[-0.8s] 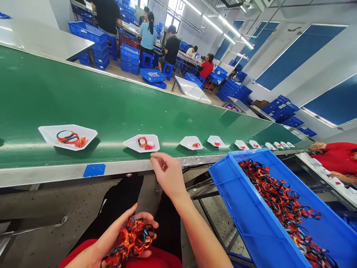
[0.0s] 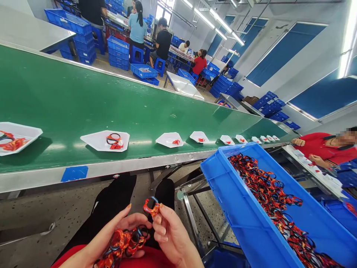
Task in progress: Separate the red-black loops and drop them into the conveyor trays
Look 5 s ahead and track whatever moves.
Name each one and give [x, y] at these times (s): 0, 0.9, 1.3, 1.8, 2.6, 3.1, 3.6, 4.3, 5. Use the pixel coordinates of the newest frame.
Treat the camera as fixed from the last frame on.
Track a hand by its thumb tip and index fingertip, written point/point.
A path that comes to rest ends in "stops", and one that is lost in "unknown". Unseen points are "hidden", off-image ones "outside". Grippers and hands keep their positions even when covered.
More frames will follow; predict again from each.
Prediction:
bunch of red-black loops: [124, 246] [124, 243] [117, 252] [113, 261] [123, 248] [127, 240] [128, 235] [115, 253] [114, 254]
red-black loop: [152, 207] [154, 149] [147, 137] stops
red-black loop: hidden hidden hidden [131, 230] [152, 207] [154, 139] [142, 136] stops
left hand: [134, 207]/[149, 220] [131, 208]/[144, 221] [132, 209]/[144, 218] [133, 209]/[137, 228] [132, 206]/[146, 220] [129, 206]/[142, 218] [129, 204]/[147, 210] [129, 211]/[144, 211] [129, 214]/[143, 213]
right hand: [160, 206]/[156, 213] [158, 153]/[155, 157] [138, 222]/[133, 217] [131, 238]/[129, 228] [161, 198]/[152, 206] [151, 144]/[154, 135] [138, 247]/[136, 225] [149, 223]/[147, 215] [155, 220]/[151, 210]

